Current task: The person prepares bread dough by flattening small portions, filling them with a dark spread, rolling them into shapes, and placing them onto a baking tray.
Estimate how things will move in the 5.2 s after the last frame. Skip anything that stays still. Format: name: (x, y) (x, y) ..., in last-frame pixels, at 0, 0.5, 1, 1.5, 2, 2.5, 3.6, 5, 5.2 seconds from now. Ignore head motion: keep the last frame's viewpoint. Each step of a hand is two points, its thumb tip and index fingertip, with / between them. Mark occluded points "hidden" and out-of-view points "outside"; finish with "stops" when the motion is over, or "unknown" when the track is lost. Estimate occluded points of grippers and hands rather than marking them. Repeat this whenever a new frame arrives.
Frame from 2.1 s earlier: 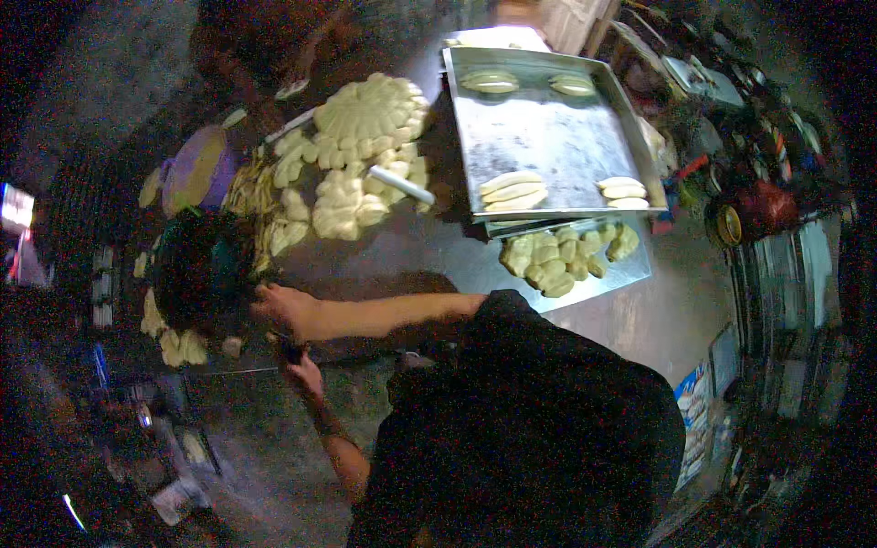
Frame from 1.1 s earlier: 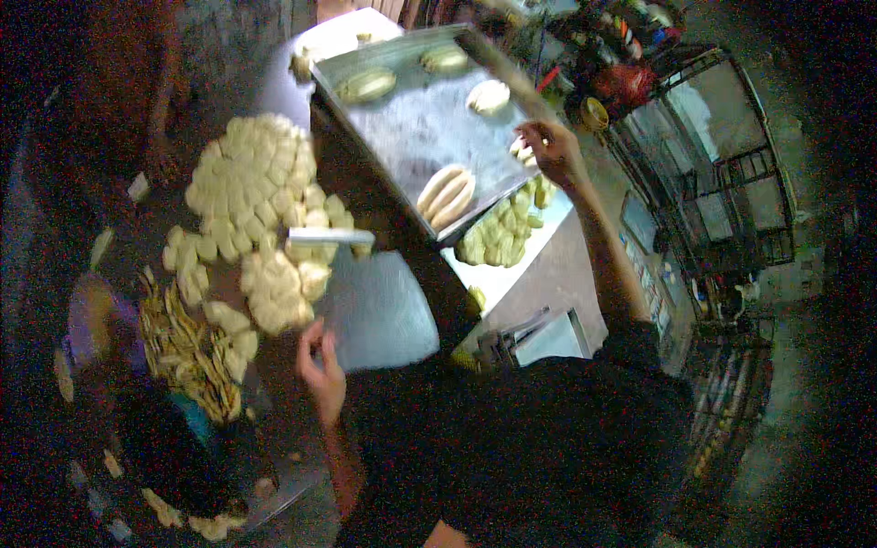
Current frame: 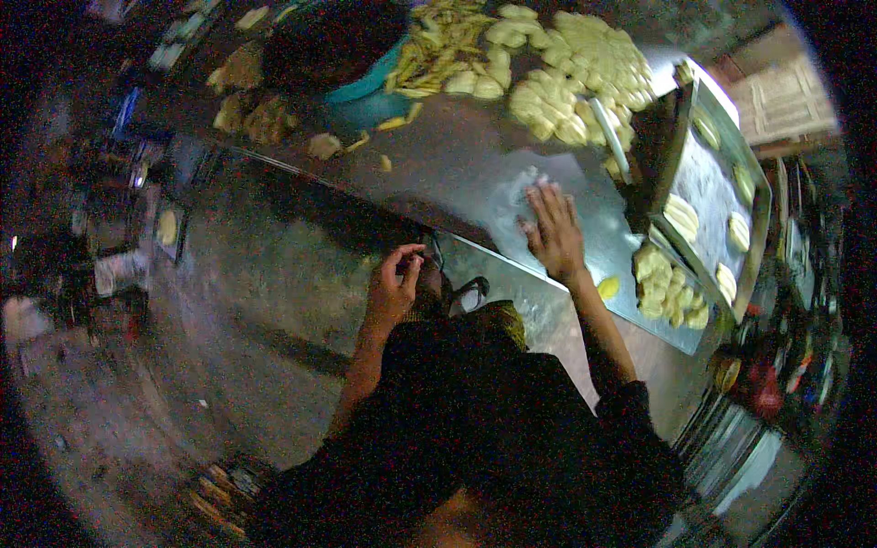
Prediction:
dough portion: (323, 145) (323, 145) (307, 165) (445, 132) (473, 177) hidden (507, 141) (661, 314) (631, 272)
banana strip: (357, 145) (357, 145) (357, 145) (357, 145) (364, 155) (371, 165) hidden hidden hidden
left hand: (418, 259)/(421, 248) (365, 189)/(362, 177) (317, 185)/(300, 178) (472, 80)/(427, 48) (371, 154)/(354, 147) (375, 177)/(368, 174) (466, 155)/(492, 117) (652, 297)/(659, 264) (605, 259)/(601, 236)
right hand: (527, 225)/(534, 191) (407, 177)/(406, 165) (292, 164)/(297, 148) (419, 84)/(438, 47) (482, 161)/(470, 145) (384, 89)/(369, 85) (532, 112)/(508, 92) (670, 311)/(674, 297) (646, 268)/(646, 253)

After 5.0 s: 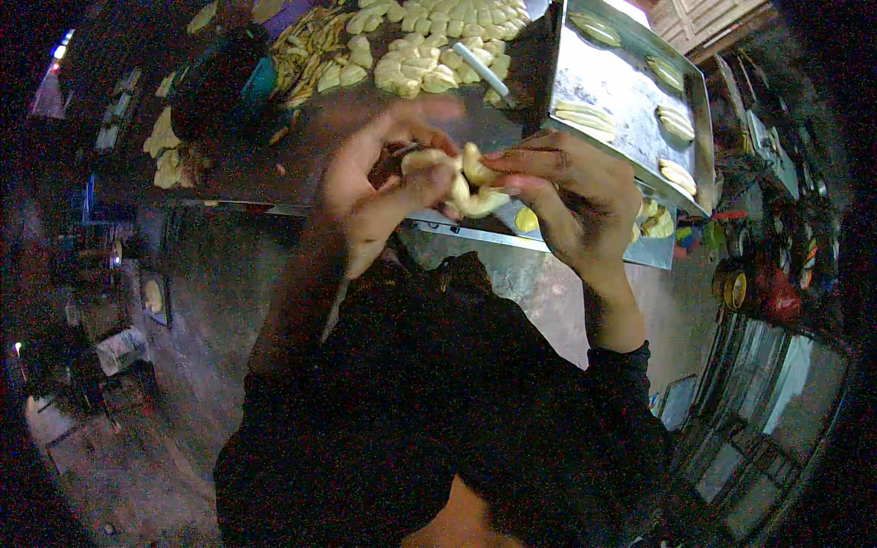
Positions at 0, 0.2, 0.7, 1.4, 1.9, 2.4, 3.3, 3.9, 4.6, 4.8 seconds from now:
white rolling pin: (482, 73) (482, 73) (482, 73) (482, 73) (482, 73) (489, 67) (376, 125) (421, 132) (392, 171) (393, 182)
dough portion: (463, 185) (423, 157) (369, 123) (390, 164) (404, 165) stops
left hand: (451, 173)/(458, 138) (407, 164)/(414, 148) (392, 139)/(393, 130) (397, 162)/(379, 128) (397, 165)/(367, 133) (383, 150)/(345, 131) (378, 136)/(369, 123) (433, 117)/(426, 110) (378, 159)/(363, 132) (379, 182)/(363, 154)
right hand: (497, 182)/(497, 165) (462, 153)/(457, 139) (391, 147)/(402, 134) (427, 177)/(453, 166) (437, 179)/(469, 165) (499, 88)/(507, 79) (395, 95)/(400, 61) (477, 128)/(500, 106) (436, 146)/(459, 117) (437, 163)/(457, 134)

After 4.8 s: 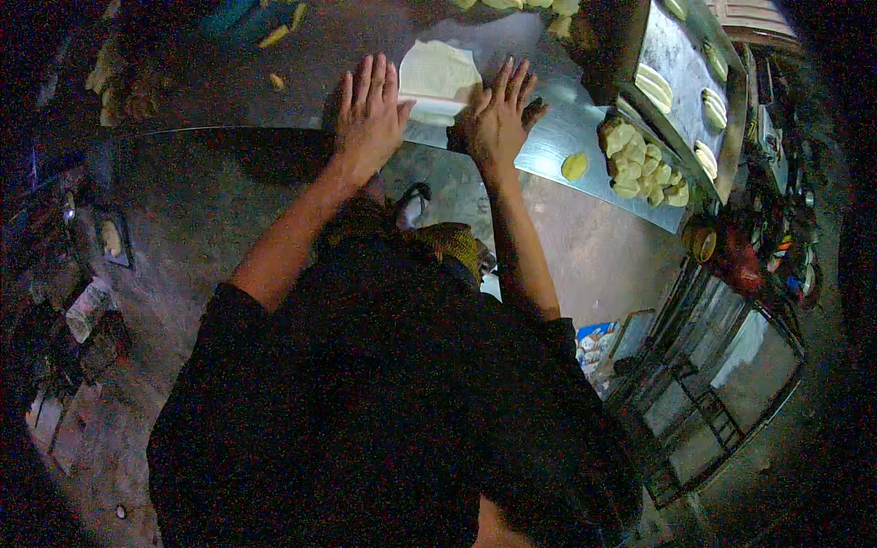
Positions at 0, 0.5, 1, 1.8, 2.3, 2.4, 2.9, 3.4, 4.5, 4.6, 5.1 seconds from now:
white rolling pin: (433, 104) (444, 57) (447, 93) (430, 114) (471, 31) (466, 25) outside stops
dough portion: (438, 79) (438, 79) (438, 79) (438, 79) (438, 79) (438, 79) (438, 80) (447, 63) (450, 54) (455, 48) (339, 58)
left hand: (409, 100)/(391, 64) (425, 30)/(409, 17) (435, 72)/(423, 62) (405, 125)/(393, 94) outside outside (383, 139)/(405, 116) (425, 37)/(420, 6) (439, 58)/(443, 44) (435, 42)/(440, 31) (326, 49)/(318, 30)
right hand: (483, 88)/(511, 60) (507, 34)/(543, 17) (503, 53)/(527, 33) (484, 102)/(502, 71) (536, 6)/outside (498, 23)/(511, 11) (535, 37)/(552, 23) outside (478, 63)/(472, 35) (468, 61)/(459, 46) (415, 171)/(417, 155)

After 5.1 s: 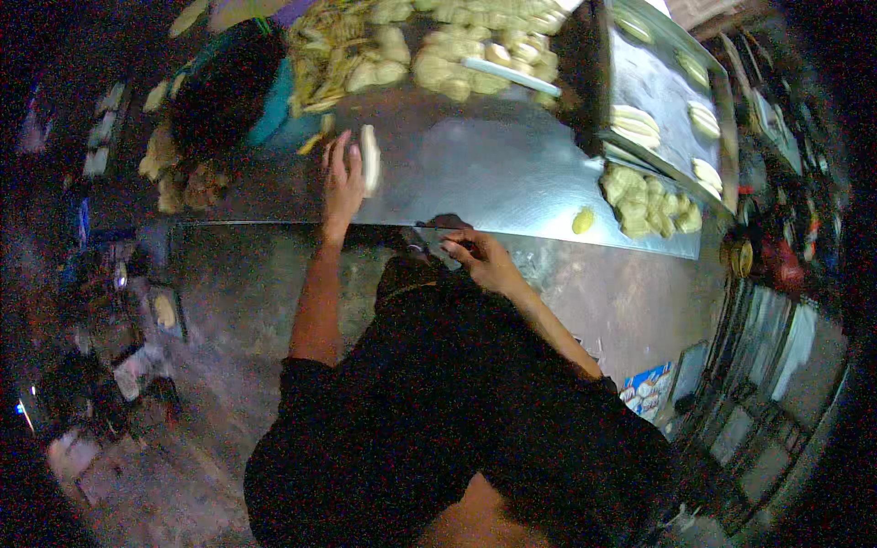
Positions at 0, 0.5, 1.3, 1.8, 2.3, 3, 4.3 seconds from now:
left hand: (356, 151)/(347, 135) (375, 145)/(352, 138) (387, 162)/(368, 148) (376, 148)/(360, 132) (425, 133)/(416, 116) (535, 213)/(504, 155) (337, 133)/(334, 127)
right hand: (446, 249)/(447, 235) (552, 228)/(579, 200) (440, 176)/(449, 138) (493, 46)/(511, 43) (526, 31)/(536, 14) (490, 179)/(477, 131) (273, 111)/(254, 114)

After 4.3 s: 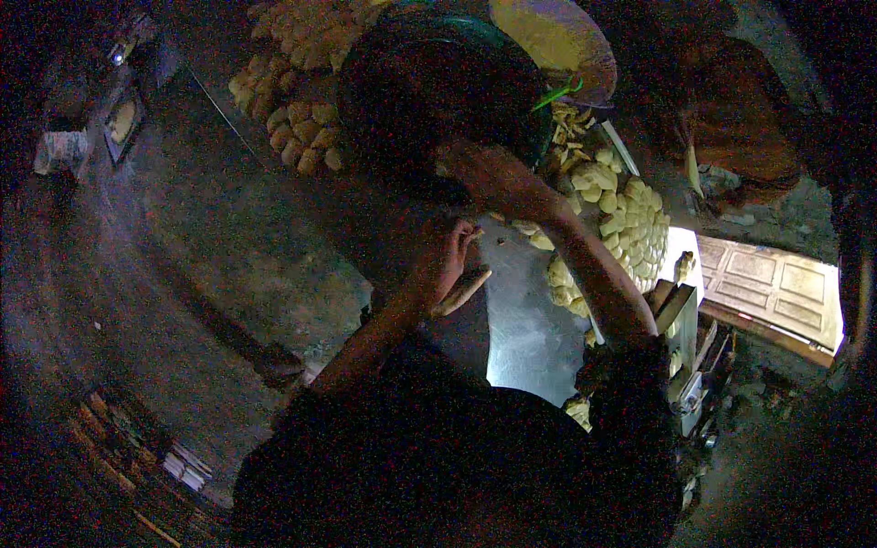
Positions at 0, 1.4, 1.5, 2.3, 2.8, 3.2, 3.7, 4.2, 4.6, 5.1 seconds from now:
dough portion: hidden (554, 469) (560, 472) (633, 485) (594, 496) (583, 493) (567, 429) (511, 359) (508, 355) (507, 342)
left hand: (468, 238)/(469, 227) (553, 463)/(552, 453) (558, 470)/(557, 453) (620, 484)/(626, 465) (582, 500)/(596, 482) (578, 499)/(585, 484) (560, 433)/(572, 421) (514, 356)/(512, 348) (515, 345)/(534, 309) (505, 335)/(510, 293)
right hand: (465, 181)/(447, 157) (569, 473)/(578, 461) (569, 480)/(584, 467) (646, 488)/(646, 485) (595, 508)/(603, 502) (590, 497)/(596, 489) (572, 433)/(575, 424) (515, 361)/(516, 364) (514, 351)/(536, 355) (516, 348)/(536, 357)

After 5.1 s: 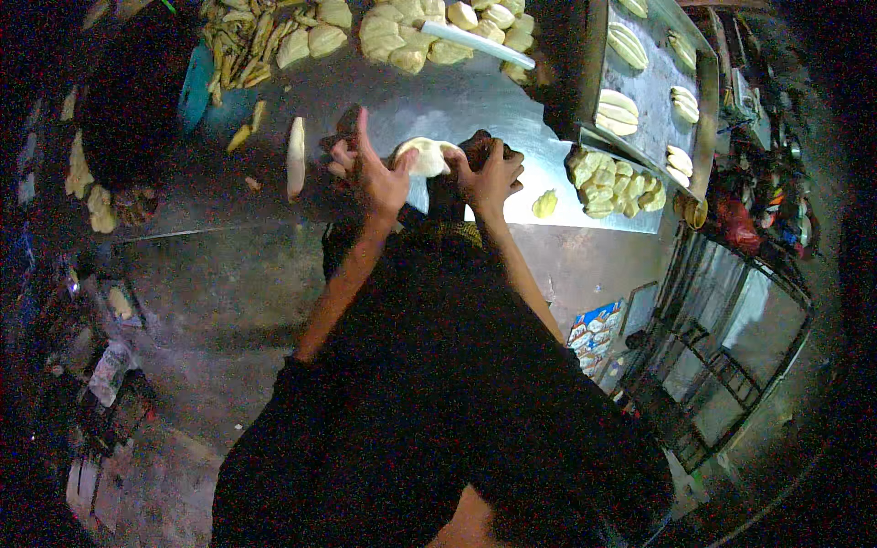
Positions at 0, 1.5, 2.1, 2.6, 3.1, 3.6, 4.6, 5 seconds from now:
white rolling pin: (478, 44) (478, 44) (468, 109) (409, 132) (422, 147) (437, 104) (421, 173) (430, 108)
left hand: (416, 153)/(366, 114) (413, 138)/(365, 107) (391, 151)/(327, 149) (386, 109)/(363, 99) (418, 155)/(408, 129) (449, 95)/(430, 90) (399, 176)/(383, 149) (413, 70)/(391, 56)
right hand: (451, 153)/(490, 145) (479, 116)/(510, 109) (490, 129)/(493, 105) (427, 106)/(442, 58) (457, 170)/(457, 145) (509, 77)/(534, 71) (468, 158)/(477, 122) (489, 73)/(522, 52)

